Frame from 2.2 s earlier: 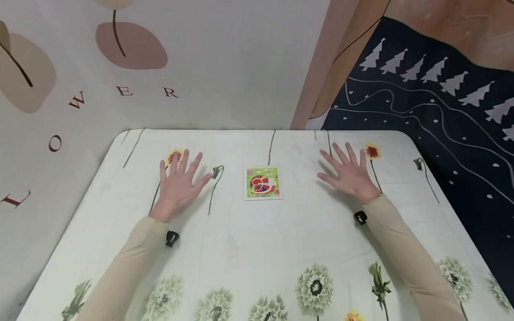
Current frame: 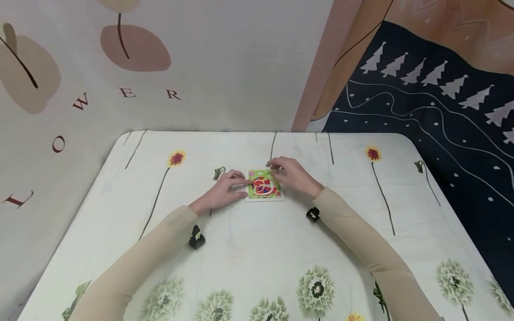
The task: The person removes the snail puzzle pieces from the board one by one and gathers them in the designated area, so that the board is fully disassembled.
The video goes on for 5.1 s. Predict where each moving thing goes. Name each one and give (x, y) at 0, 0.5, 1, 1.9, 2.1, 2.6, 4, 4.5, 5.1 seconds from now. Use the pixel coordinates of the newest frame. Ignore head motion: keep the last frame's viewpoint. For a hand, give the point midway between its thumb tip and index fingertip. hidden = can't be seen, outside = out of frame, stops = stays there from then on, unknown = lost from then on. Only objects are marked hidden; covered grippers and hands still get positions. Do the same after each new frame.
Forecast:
green puzzle piece with pink flower: (253, 175) (253, 175) (253, 175) (253, 176) (253, 175) (253, 175) (260, 172) (269, 169) (280, 166)
right hand: (262, 171) (250, 173) (244, 175) (243, 174) (244, 174) (246, 173) (252, 167) (261, 163) (274, 159)

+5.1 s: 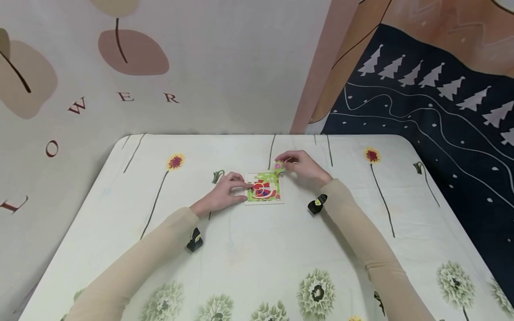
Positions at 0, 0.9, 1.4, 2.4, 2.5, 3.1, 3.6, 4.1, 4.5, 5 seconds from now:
green puzzle piece with pink flower: (279, 169) (296, 168) (304, 171) stops
right hand: (273, 162) (290, 162) (297, 165) (300, 165) (301, 165) (302, 165) (297, 164) (288, 165) (279, 166) (268, 167)

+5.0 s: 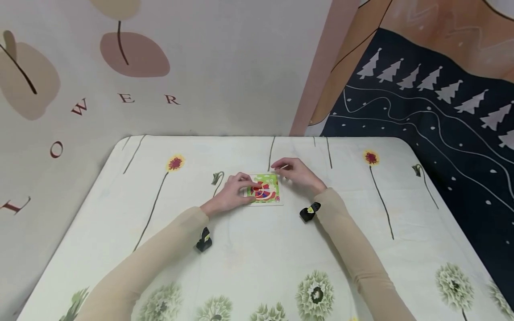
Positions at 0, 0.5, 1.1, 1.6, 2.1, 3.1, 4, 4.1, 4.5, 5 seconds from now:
green and white puzzle piece: (263, 178) (263, 178) (263, 178) (262, 180) (262, 178) (263, 177) (272, 175) (274, 175) (281, 174) (290, 172)
right hand: (267, 169) (259, 170) (252, 175) (251, 178) (253, 179) (257, 174) (267, 170) (269, 170) (276, 169) (286, 167)

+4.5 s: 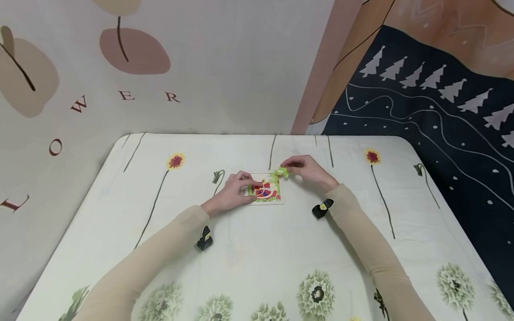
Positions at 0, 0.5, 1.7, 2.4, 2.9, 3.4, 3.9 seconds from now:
green and white puzzle piece: (282, 173) (292, 171) (315, 169) stops
right hand: (277, 167) (287, 165) (311, 164) (313, 166) (312, 166) (315, 164) (306, 162)

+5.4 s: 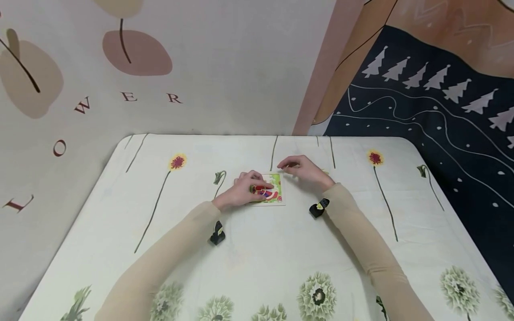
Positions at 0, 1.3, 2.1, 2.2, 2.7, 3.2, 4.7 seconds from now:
lime green corner puzzle piece: (275, 178) (276, 180) (276, 178) (276, 178) (278, 178) (286, 176) (324, 176)
right hand: (274, 168) (265, 179) (268, 173) (269, 172) (272, 171) (279, 170) (318, 170)

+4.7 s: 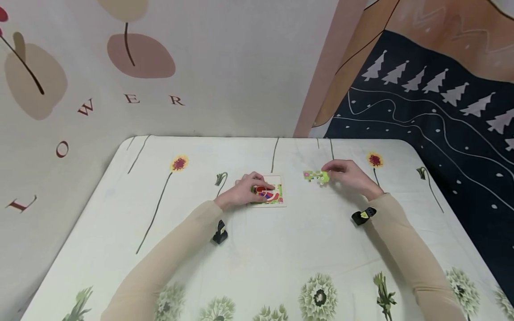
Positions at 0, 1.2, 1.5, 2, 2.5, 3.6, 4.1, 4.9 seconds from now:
lime green corner puzzle piece: (324, 177) (336, 175) stops
right hand: (319, 172) (328, 168) (327, 169) (329, 168) (318, 168) (280, 181) (273, 186) (273, 187)

